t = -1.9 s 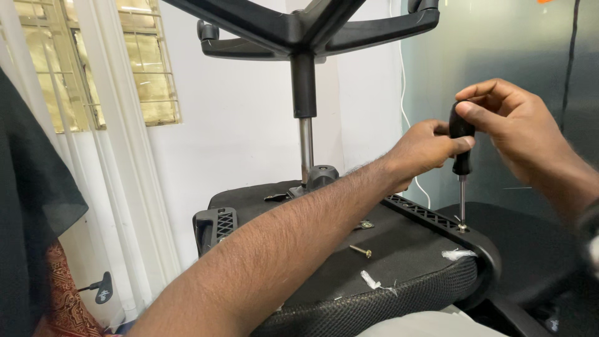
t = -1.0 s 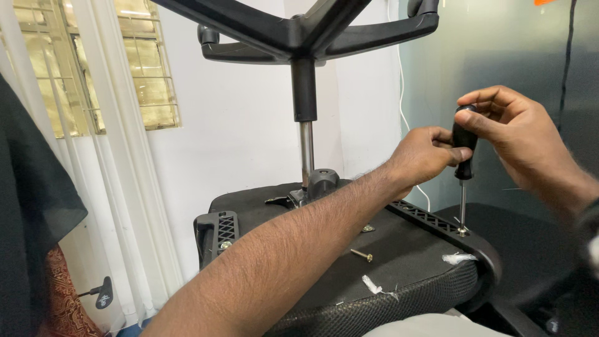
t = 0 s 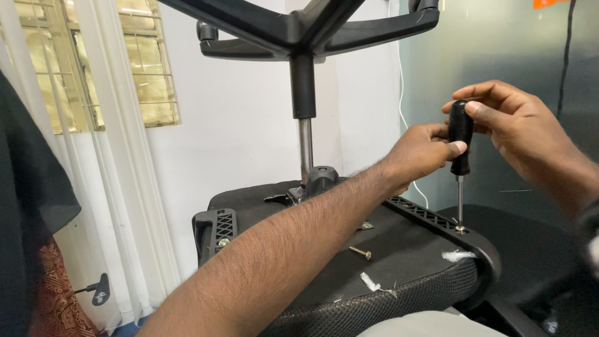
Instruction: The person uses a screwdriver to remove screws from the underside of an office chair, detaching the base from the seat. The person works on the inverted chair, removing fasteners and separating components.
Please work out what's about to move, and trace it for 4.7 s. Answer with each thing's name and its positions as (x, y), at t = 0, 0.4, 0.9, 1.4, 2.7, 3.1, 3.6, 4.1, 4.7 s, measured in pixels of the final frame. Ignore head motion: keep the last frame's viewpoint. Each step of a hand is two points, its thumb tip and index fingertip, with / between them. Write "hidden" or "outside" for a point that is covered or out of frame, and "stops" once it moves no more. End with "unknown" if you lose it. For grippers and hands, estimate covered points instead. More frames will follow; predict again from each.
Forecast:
left hand: (463, 144)/(458, 139) (467, 144)/(453, 140) (467, 144)/(458, 141) (462, 136)/(455, 132) (471, 134)/(451, 133) (458, 134)/(443, 129) (455, 134)/(445, 129) (456, 129)/(444, 127) (469, 134)/(457, 136)
right hand: (470, 107)/(458, 102) (464, 109)/(461, 100) (463, 107)/(459, 102) (468, 105)/(458, 98) (458, 110)/(456, 98) (457, 110)/(452, 99) (452, 111)/(445, 100) (457, 105)/(448, 97) (462, 102)/(453, 97)

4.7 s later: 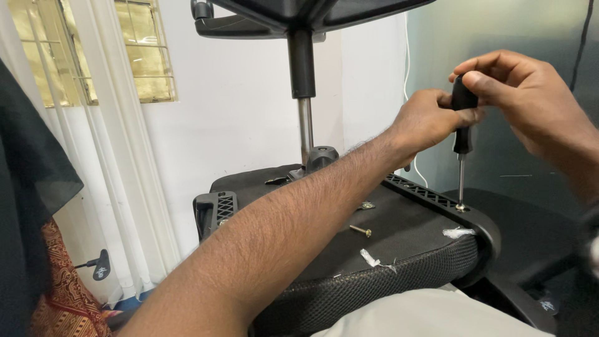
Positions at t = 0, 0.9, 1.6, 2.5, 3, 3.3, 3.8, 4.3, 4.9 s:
black-handled screwdriver: (462, 136) (467, 134) (462, 132) (465, 131) (468, 130) (470, 133) (470, 130) (482, 128) (476, 128)
left hand: (477, 115)/(464, 117) (479, 118)/(458, 112) (473, 194)/(456, 177) (472, 207)/(449, 205) (476, 208)/(447, 210) (478, 207)/(449, 206) (483, 207)/(453, 202) (467, 196)/(457, 199) (478, 154)/(469, 153)
right hand: (473, 80)/(463, 75) (473, 91)/(469, 72) (475, 94)/(466, 72) (470, 97)/(467, 73) (481, 91)/(474, 70) (471, 100)/(473, 73) (479, 94)/(472, 70) (489, 88)/(495, 65) (489, 88)/(481, 68)

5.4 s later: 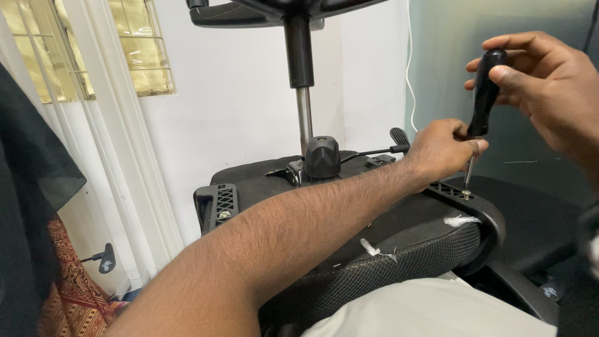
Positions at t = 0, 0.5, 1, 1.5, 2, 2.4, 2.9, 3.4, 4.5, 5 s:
left hand: (481, 142)/(473, 151) (484, 141)/(470, 139) (473, 110)/(466, 101) (483, 113)/(459, 106) (494, 116)/(472, 112) (490, 121)/(463, 114) (482, 120)/(463, 111) (484, 123)/(465, 122) (483, 129)/(469, 123) (482, 127)/(470, 121)
right hand: (500, 71)/(489, 50) (492, 74)/(489, 54) (492, 69)/(479, 55) (485, 73)/(477, 54) (480, 75)/(477, 56) (480, 72)/(477, 58) (482, 70)/(477, 57) (480, 72)/(471, 60) (489, 69)/(478, 57) (488, 67)/(477, 58)

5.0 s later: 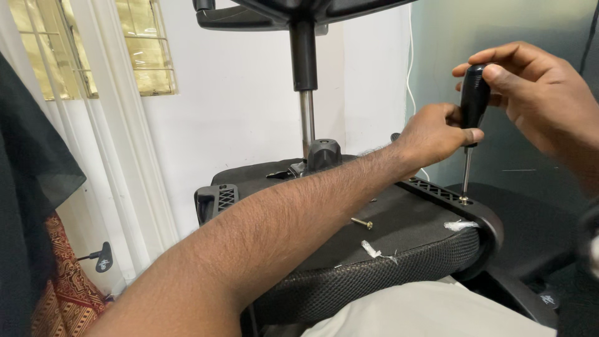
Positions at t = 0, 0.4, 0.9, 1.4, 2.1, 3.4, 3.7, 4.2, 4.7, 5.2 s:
black-handled screwdriver: (471, 125) (469, 125) (463, 125) (468, 125) (464, 126) (471, 127) (477, 125) (511, 95) (477, 113) (454, 117)
brass screw: (464, 199) (464, 199) (464, 199) (464, 199) (464, 199) (464, 202) (446, 204) (416, 207) (386, 211) (384, 210)
left hand: (482, 133)/(470, 128) (485, 131)/(472, 132) (489, 136)/(471, 138) (486, 135)/(461, 140) (475, 129)/(465, 123) (467, 203)/(456, 197) (472, 201)/(450, 204) (473, 176)/(451, 188) (388, 202)/(372, 202) (368, 171)/(357, 181)
right hand: (487, 75)/(477, 66) (483, 78)/(475, 63) (475, 81)/(467, 68) (470, 82)/(466, 68) (479, 76)/(470, 67) (487, 86)/(475, 66) (481, 97)/(486, 64) (532, 59)/(546, 25) (499, 78)/(514, 51) (466, 89)/(486, 72)

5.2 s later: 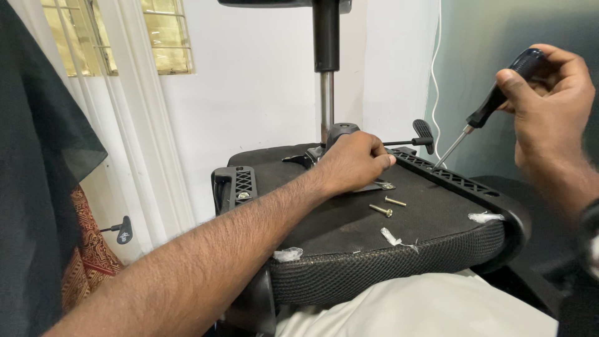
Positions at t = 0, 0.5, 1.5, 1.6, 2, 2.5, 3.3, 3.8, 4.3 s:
black-handled screwdriver: (488, 107) (459, 132) (435, 91) (434, 93) (427, 96) (411, 113) (410, 123) (406, 124) (405, 125)
left hand: (392, 160)/(379, 170) (385, 140)/(378, 151) (424, 101)/(406, 115) (426, 104)/(405, 118) (412, 140)/(399, 148) (421, 113)/(414, 118) (414, 132)/(408, 132) (414, 128)/(403, 131) (414, 128)/(400, 127)
right hand: (505, 76)/(530, 58) (475, 101)/(488, 85) (437, 72)/(446, 50) (435, 75)/(443, 54) (429, 79)/(435, 60) (412, 98)/(412, 76) (413, 100)/(412, 93) (405, 100)/(405, 95) (406, 100)/(404, 95)

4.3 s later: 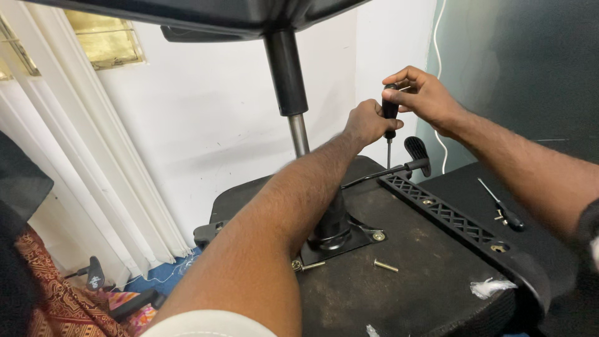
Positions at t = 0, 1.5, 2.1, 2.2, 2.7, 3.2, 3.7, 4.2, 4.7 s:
left hand: (400, 125)/(384, 121) (401, 125)/(388, 124) (402, 119)/(392, 121) (397, 120)/(392, 119) (393, 120)/(382, 117) (392, 116)/(376, 116) (389, 112)/(375, 116) (397, 108)/(382, 111) (399, 108)/(383, 109)
right hand: (389, 96)/(387, 87) (391, 87)/(392, 84) (395, 86)/(391, 83) (399, 84)/(390, 82) (387, 87)/(387, 85) (383, 87)/(382, 85) (385, 88)/(384, 86) (385, 85)/(387, 84) (385, 82)/(387, 83)

